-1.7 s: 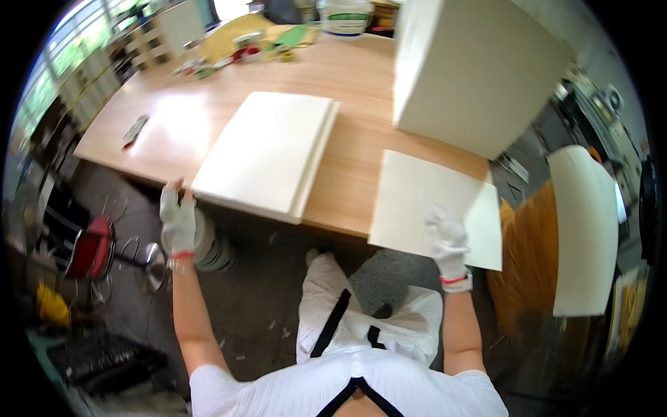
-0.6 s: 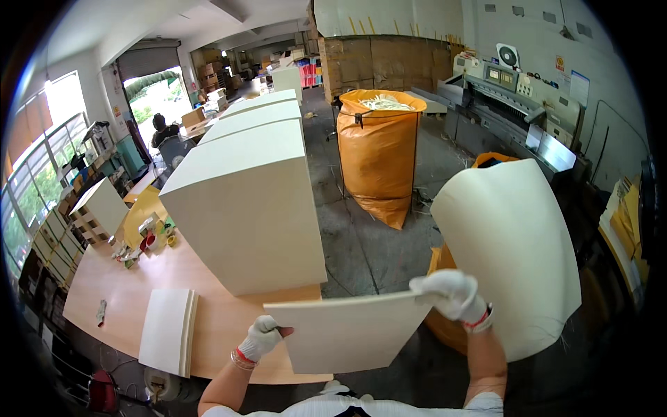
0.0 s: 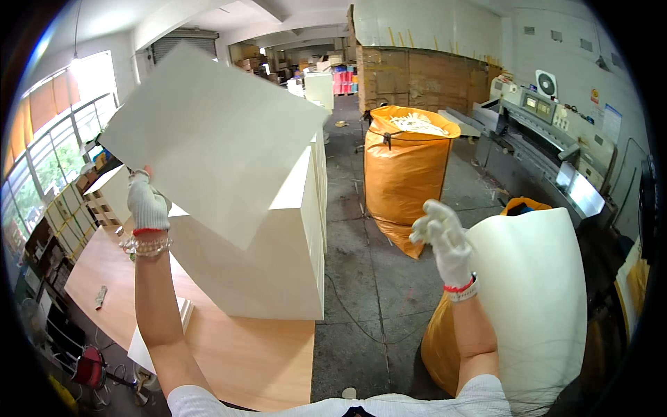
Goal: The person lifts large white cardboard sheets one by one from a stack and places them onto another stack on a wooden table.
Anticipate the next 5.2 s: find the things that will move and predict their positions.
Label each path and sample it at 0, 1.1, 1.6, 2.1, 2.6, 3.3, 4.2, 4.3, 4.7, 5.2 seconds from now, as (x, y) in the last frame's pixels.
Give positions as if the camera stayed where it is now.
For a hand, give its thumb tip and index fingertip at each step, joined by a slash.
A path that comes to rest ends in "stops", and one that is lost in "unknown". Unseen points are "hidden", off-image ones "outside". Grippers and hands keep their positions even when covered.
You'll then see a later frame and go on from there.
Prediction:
thin bundle of white cardboard sheets: (214, 141) (244, 192) (244, 192) (228, 206) (216, 217) (204, 263) (241, 255) (231, 262) (229, 262) (246, 258)
tall stack of white cardboard sheets: (261, 255) (261, 255) (250, 256) (248, 255) (255, 255) (237, 296) (264, 289) (263, 292) (263, 298) (275, 304)
left hand: (142, 169)/(145, 163) (288, 336)/(280, 332) (308, 331)/(315, 332) (323, 321)/(308, 327) (279, 364)/(283, 356) (258, 386)/(259, 381) (200, 340)/(218, 335) (200, 335)/(218, 331) (214, 343)/(230, 343) (223, 366)/(235, 366)
right hand: (431, 226)/(424, 205) (325, 271)/(323, 279) (313, 268)/(310, 285) (313, 270)/(307, 283) (313, 305)/(312, 310) (291, 286)/(290, 288) (358, 311)/(352, 306) (355, 319)/(350, 313) (303, 322)/(306, 314) (278, 335)/(285, 325)

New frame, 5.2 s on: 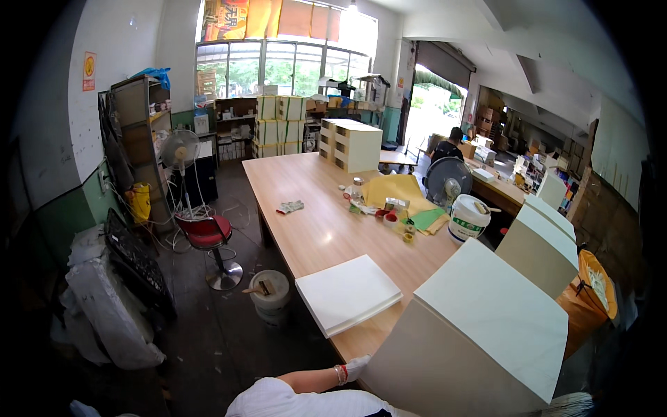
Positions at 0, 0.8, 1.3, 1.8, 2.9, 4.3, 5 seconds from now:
thin bundle of white cardboard sheets: (500, 311) (483, 279) (489, 307) (506, 363) (497, 336) (503, 313) (505, 317)
tall stack of white cardboard sheets: (469, 349) (442, 334) (449, 351) (473, 389) (469, 359) (475, 345) (471, 343)
left hand: (372, 354)/(374, 359) (353, 358)/(351, 361) (351, 354)/(350, 356) (356, 378)/(357, 374) (370, 310)/(383, 297) (399, 269)/(410, 253) (473, 227)/(477, 230)
right hand: (455, 371)/(458, 368) outside outside outside outside (540, 398)/(556, 387) (540, 408)/(553, 398)

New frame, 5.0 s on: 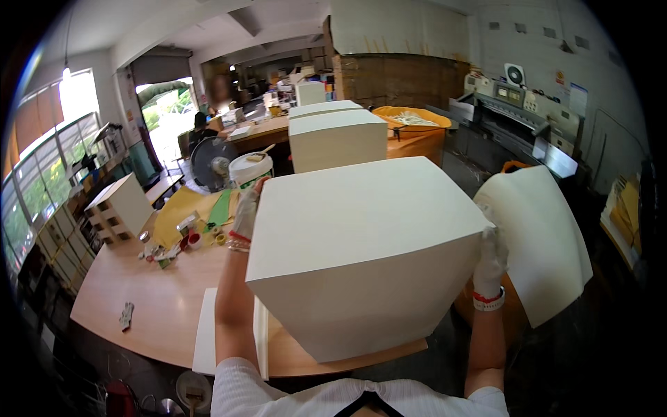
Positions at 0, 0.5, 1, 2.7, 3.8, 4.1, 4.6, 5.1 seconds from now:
thin bundle of white cardboard sheets: (360, 212) (365, 213) (361, 217) (335, 197) stops
tall stack of white cardboard sheets: (360, 261) (360, 265) (404, 261) stops
left hand: (257, 180)/(264, 178) (261, 181)/(269, 182) (252, 157)/(265, 129) (404, 244)/(416, 225) (405, 236)/(425, 220) (408, 247)/(423, 225) (402, 237)/(424, 221) (402, 234)/(427, 223)
right hand: (483, 228)/(483, 211) (482, 231)/(486, 213) (489, 215)/(486, 218) (480, 178)/(477, 195) (480, 176)/(479, 200) stops

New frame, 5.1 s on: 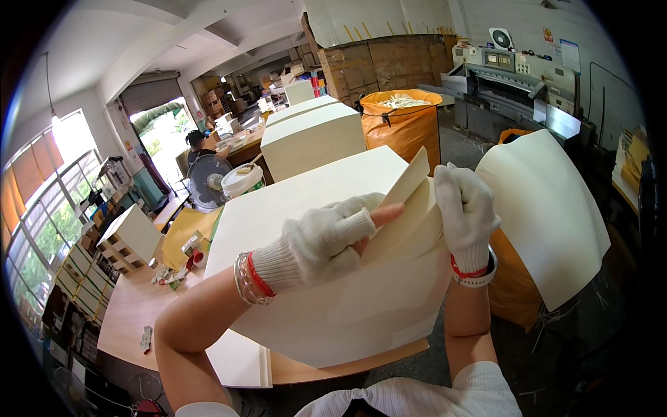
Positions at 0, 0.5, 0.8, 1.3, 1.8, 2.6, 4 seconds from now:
thin bundle of white cardboard sheets: (307, 203) (308, 202) (310, 204) (312, 204) (312, 204) (308, 205) (140, 222)
left hand: (353, 248)/(380, 232) (368, 261)/(377, 231) (364, 256)/(381, 229) (367, 253)/(374, 234) (366, 256)/(375, 236) (364, 253)/(380, 229) (93, 225)/(93, 221)
right hand: (440, 170)/(449, 197) (448, 172)/(451, 199) (443, 172)/(448, 196) (442, 184)/(443, 170) (446, 173)/(449, 198) (445, 174)/(448, 187) (228, 315)/(215, 298)

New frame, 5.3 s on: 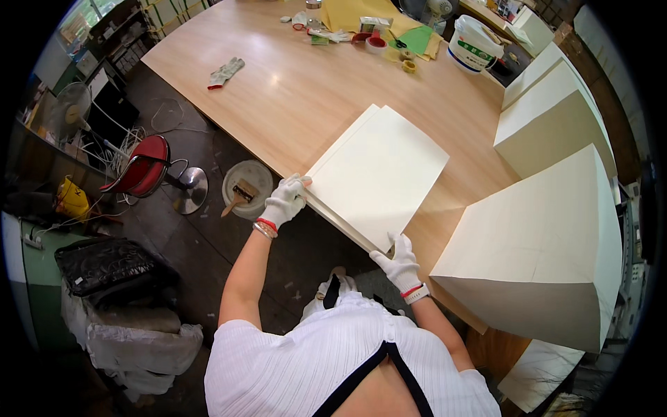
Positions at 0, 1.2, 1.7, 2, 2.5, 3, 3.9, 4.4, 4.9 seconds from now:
thin bundle of white cardboard sheets: (379, 175) (379, 176) (383, 176) (391, 206) stops
left hand: (302, 198)/(308, 185) (296, 189)/(296, 185) (292, 183)/(292, 180) (304, 170)/(297, 157) (602, 309)/(613, 325) (597, 306)/(600, 306) (593, 307)/(603, 306) (591, 316)/(604, 317) (589, 316)/(604, 312)
right hand: (372, 255)/(392, 233) (366, 257)/(382, 241) (359, 254)/(374, 238) (381, 281)/(384, 262) (599, 342)/(596, 336) (623, 320)/(612, 329) (619, 325)/(612, 326) (616, 327)/(620, 324) (616, 326)/(619, 324)

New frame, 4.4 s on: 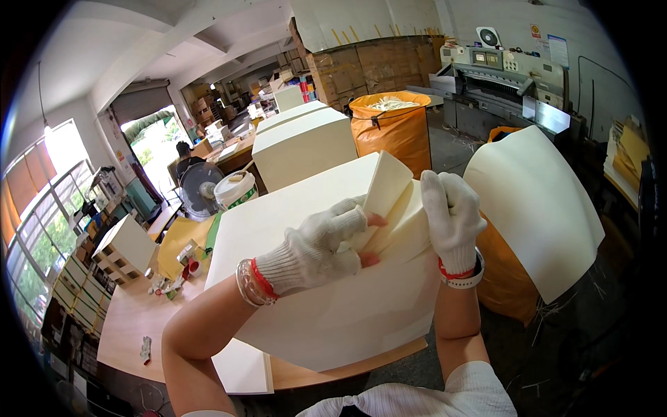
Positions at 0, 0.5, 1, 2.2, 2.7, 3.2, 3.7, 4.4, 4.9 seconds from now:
thin bundle of white cardboard sheets: (302, 211) (301, 212) (301, 213) (304, 212) (304, 213) (306, 213) (305, 212) (312, 212) (233, 152)
left hand: (363, 262)/(378, 233) (366, 263)/(375, 231) (364, 254)/(376, 236) (370, 263)/(384, 231) (367, 257)/(386, 231) (366, 263)/(387, 233) (359, 251)/(383, 237) (371, 249)/(368, 221) (180, 142)/(179, 128)
right hand: (426, 188)/(422, 178) (425, 185)/(425, 177) (422, 191)/(424, 173) (429, 190)/(429, 177) (428, 186)/(429, 184) (426, 185)/(429, 191) (427, 180)/(435, 202) (394, 249)/(391, 237) (240, 318)/(230, 301)

